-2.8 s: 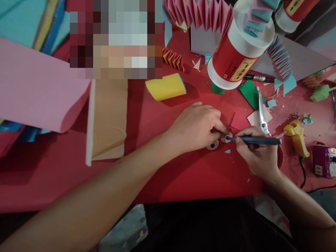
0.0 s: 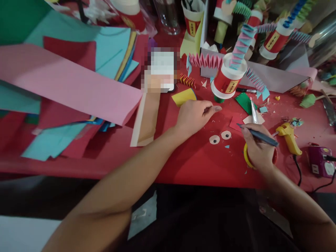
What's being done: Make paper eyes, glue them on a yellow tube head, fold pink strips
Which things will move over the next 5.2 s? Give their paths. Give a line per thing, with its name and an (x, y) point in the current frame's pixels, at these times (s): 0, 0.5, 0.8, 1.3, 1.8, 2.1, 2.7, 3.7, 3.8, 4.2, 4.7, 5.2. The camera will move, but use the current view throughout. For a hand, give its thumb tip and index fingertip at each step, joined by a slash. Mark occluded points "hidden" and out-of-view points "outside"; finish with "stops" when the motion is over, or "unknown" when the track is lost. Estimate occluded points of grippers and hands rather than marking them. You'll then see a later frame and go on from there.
dark blue-grey marker pen: (258, 135) (249, 137) (248, 139) (236, 139) (234, 139) (233, 139) (234, 138) (235, 140) (235, 140) (234, 141) stops
left hand: (222, 106)/(210, 118) (216, 124)/(214, 126) (211, 135)/(214, 138) (207, 134)/(214, 140) (210, 136)/(212, 140) (209, 136)/(211, 139) (211, 136)/(212, 139) (208, 135)/(212, 139) stops
right hand: (243, 129)/(241, 129) (235, 135)/(234, 138) (233, 136)/(231, 138) (223, 140)/(221, 138) (221, 139)/(219, 139) (221, 138)/(219, 139) (222, 138)/(220, 139) (223, 139)/(221, 141) (223, 139)/(221, 142) (221, 141)/(218, 142) stops

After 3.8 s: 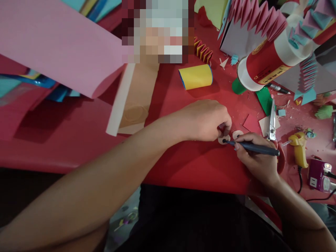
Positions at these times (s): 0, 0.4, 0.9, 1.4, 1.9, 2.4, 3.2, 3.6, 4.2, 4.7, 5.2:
dark blue-grey marker pen: (254, 147) (253, 149) (253, 146) (251, 147) (253, 146) (252, 146) (258, 147) (265, 145) (276, 137) (268, 141) (265, 143)
left hand: (218, 132)/(222, 138) (219, 133)/(223, 138) (219, 133)/(223, 139) (218, 132)/(223, 139) (217, 132)/(223, 138) (217, 132)/(223, 138) (222, 134)/(222, 139) (217, 131)/(223, 138) (233, 123)/(238, 128) (236, 131)/(238, 134) (229, 129)/(236, 134)
right hand: (237, 142)/(234, 145) (235, 144)/(232, 145) (236, 141)/(232, 143) (233, 142)/(230, 144) (234, 142)/(231, 144) (233, 142)/(231, 144) (239, 142)/(237, 144) (246, 139)/(244, 142) (262, 130)/(260, 133) (252, 137)/(250, 139) (249, 138)/(248, 140)

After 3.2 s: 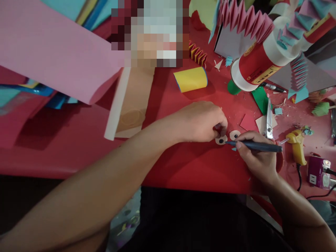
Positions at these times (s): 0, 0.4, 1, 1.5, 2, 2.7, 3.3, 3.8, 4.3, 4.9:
dark blue-grey marker pen: (254, 146) (261, 144) (272, 135) (265, 140) (262, 141) stops
left hand: (219, 134)/(219, 139) (214, 132)/(220, 139) (229, 123)/(235, 127) (233, 130)/(235, 134) (227, 130)/(234, 134) stops
right hand: (235, 142)/(234, 144) (243, 139)/(241, 141) (258, 129)/(256, 132) (248, 136)/(247, 138) (246, 138)/(245, 139) stops

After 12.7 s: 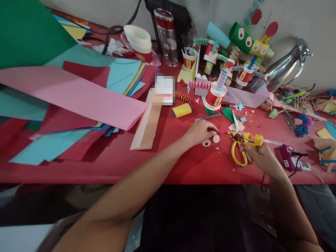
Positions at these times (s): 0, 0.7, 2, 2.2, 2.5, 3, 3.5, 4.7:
yellow hot glue gun: (249, 140) (235, 140) (238, 141) (236, 140) (237, 138) (238, 141) (237, 138) (240, 149)
left hand: (214, 133)/(218, 134) (209, 135)/(213, 137) (208, 133)/(211, 134) (208, 133)/(211, 135) (208, 133)/(212, 135) (208, 133)/(212, 135) (208, 133)/(211, 135) (211, 136)/(212, 138)
right hand: (242, 146)/(243, 154) (230, 146)/(238, 154) (231, 145)/(241, 155) (231, 145)/(242, 155) (231, 143)/(243, 154) (232, 144)/(244, 155) (231, 142)/(243, 153) (233, 155)/(235, 158)

